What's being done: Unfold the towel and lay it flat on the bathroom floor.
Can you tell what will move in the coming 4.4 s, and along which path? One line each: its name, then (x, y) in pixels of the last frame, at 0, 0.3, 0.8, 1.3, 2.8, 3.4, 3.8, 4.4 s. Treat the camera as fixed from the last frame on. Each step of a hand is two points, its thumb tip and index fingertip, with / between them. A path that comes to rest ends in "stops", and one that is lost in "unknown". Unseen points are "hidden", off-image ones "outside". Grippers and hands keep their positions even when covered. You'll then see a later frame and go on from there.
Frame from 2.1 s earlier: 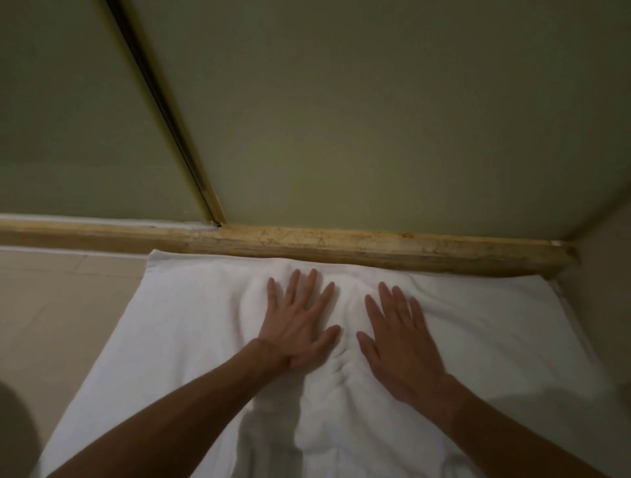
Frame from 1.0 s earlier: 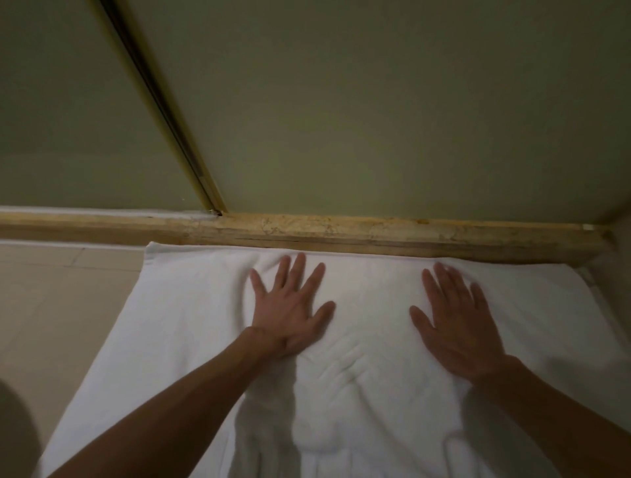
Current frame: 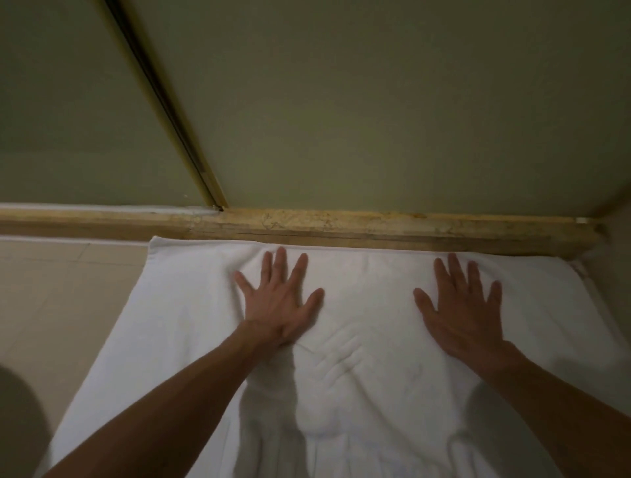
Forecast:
white towel: (353, 386) (352, 389) (333, 376) (312, 373) (318, 368) (322, 375) (355, 383) (360, 383)
left hand: (323, 288)/(304, 251) (313, 287)/(293, 251) (259, 278)/(239, 248) (234, 286)/(222, 254) (242, 265)/(212, 247) (248, 259)/(220, 238) (355, 284)/(341, 250) (317, 294)/(308, 257)
right hand: (418, 288)/(437, 258) (422, 287)/(446, 261) (255, 292)/(254, 257) (248, 301)/(255, 264) (244, 311)/(250, 270) (256, 306)/(257, 266) (362, 298)/(359, 265) (347, 309)/(355, 270)

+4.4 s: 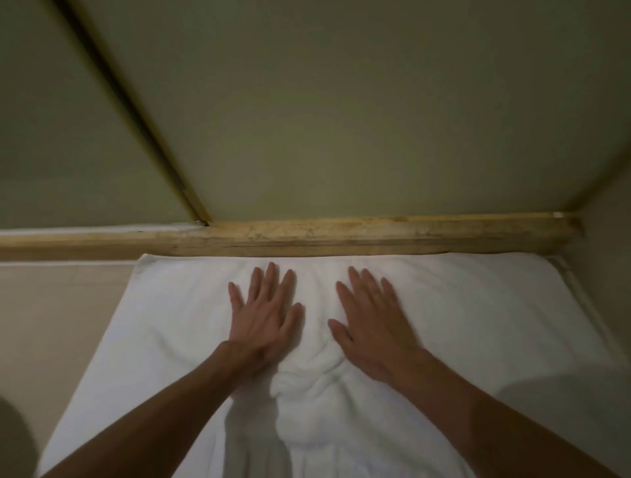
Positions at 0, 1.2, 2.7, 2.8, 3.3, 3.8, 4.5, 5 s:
white towel: (347, 389) (349, 385) (338, 376) (338, 376) (338, 377) (350, 393) (351, 406) (335, 405)
left hand: (301, 302)/(292, 266) (398, 299)/(390, 263) (461, 316)/(453, 272) (461, 316)/(453, 272) (460, 319)/(453, 274) (413, 365)/(400, 312) (318, 397)/(312, 344) (253, 400)/(243, 345)
right hand: (331, 315)/(338, 276) (389, 299)/(392, 261) (506, 288)/(520, 259) (505, 286)/(523, 260) (493, 289)/(514, 262) (416, 334)/(430, 290) (314, 388)/(323, 341) (308, 395)/(324, 344)

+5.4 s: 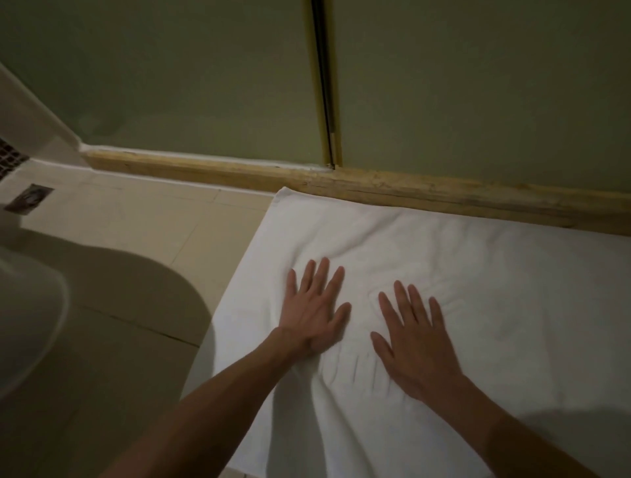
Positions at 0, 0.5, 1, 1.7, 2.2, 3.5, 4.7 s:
white towel: (434, 325) (428, 325) (435, 328) (426, 329) (429, 335) (431, 338) (454, 356)
left hand: (350, 302)/(342, 265) (298, 289)/(288, 256) (302, 299)/(292, 266) (357, 391)/(345, 341) (296, 379)/(286, 333) (334, 395)/(323, 342) (389, 412)/(384, 356)
right hand: (377, 328)/(382, 292) (375, 323)/(386, 299) (376, 331)/(386, 296) (356, 357)/(364, 316) (358, 374)/(367, 330) (345, 398)/(361, 347) (426, 453)/(444, 398)

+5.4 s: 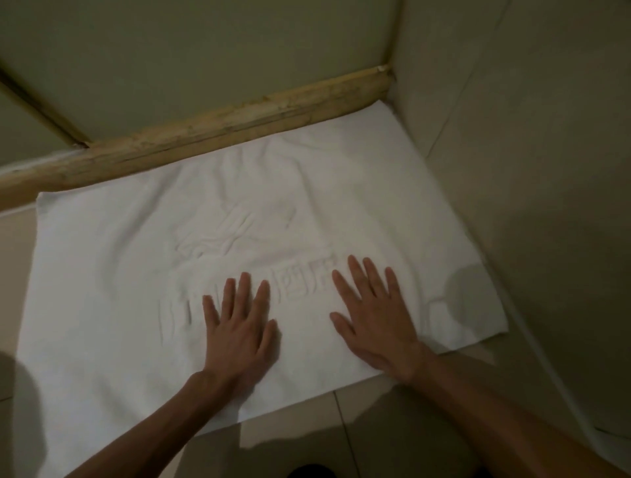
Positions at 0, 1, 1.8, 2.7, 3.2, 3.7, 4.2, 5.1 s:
white towel: (246, 261) (244, 255) (252, 250) (249, 248) (246, 247) (243, 244) (243, 245) (257, 244)
left hand: (274, 320)/(261, 280) (332, 310)/(325, 273) (227, 263)/(209, 234) (191, 278)/(172, 249) (272, 243)/(259, 213) (281, 241)/(265, 209) (311, 235)/(297, 202) (271, 210)/(250, 181)
right hand: (334, 310)/(339, 272) (415, 292)/(420, 259) (252, 280)/(246, 246) (280, 246)/(286, 214) (284, 245)/(289, 211) (337, 227)/(341, 198) (379, 211)/(385, 185) (326, 196)/(333, 164)

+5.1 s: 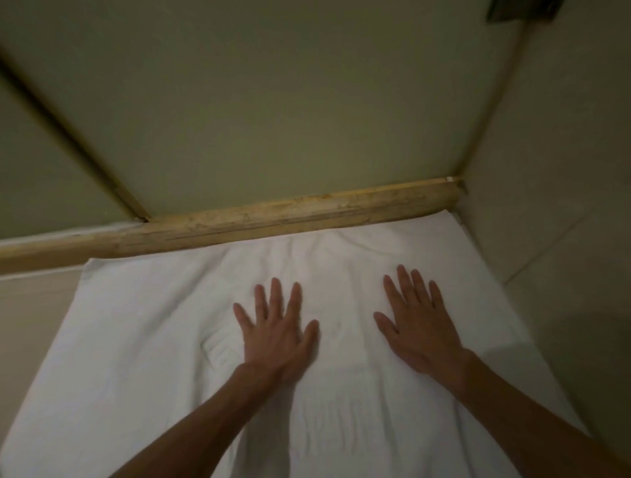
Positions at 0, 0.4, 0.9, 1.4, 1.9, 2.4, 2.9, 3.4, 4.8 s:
white towel: (291, 357) (297, 350) (294, 347) (290, 346) (289, 348) (279, 343) (273, 338) (270, 335) (278, 359)
left hand: (314, 319)/(296, 279) (245, 291)/(221, 262) (238, 277)/(213, 249) (247, 277)/(222, 248) (276, 282)/(256, 250) (379, 281)/(367, 244) (417, 262)/(409, 230) (416, 261)/(416, 231) (453, 364)/(438, 308)
right hand: (378, 311)/(389, 273) (354, 281)/(365, 248) (328, 284)/(337, 249) (330, 281)/(340, 247) (346, 284)/(359, 250) (393, 255)/(409, 229) (415, 253)/(419, 226) (417, 253)/(425, 227) (444, 339)/(454, 305)

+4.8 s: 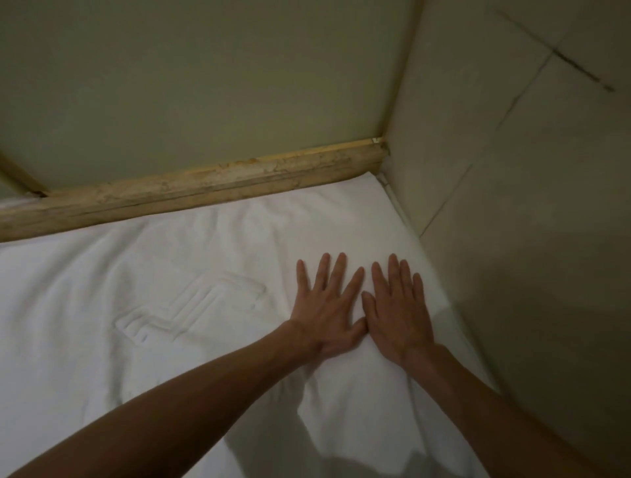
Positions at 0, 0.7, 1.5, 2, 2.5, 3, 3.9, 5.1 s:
white towel: (207, 327) (201, 336) (200, 336) (205, 342) (201, 352) (201, 348) (200, 332) (207, 314)
left hand: (373, 312)/(362, 264) (404, 388)/(393, 325) (391, 420)/(381, 353) (337, 398)/(328, 341) (292, 405)/(277, 351) (269, 404)/(255, 349) (135, 332)/(104, 294) (55, 255)/(15, 244)
right hand: (367, 291)/(377, 259) (407, 360)/(415, 320) (404, 397)/(415, 350) (350, 412)/(366, 355) (295, 430)/(309, 366) (283, 430)/(302, 377) (196, 325)/(228, 303) (162, 333)/(175, 292)

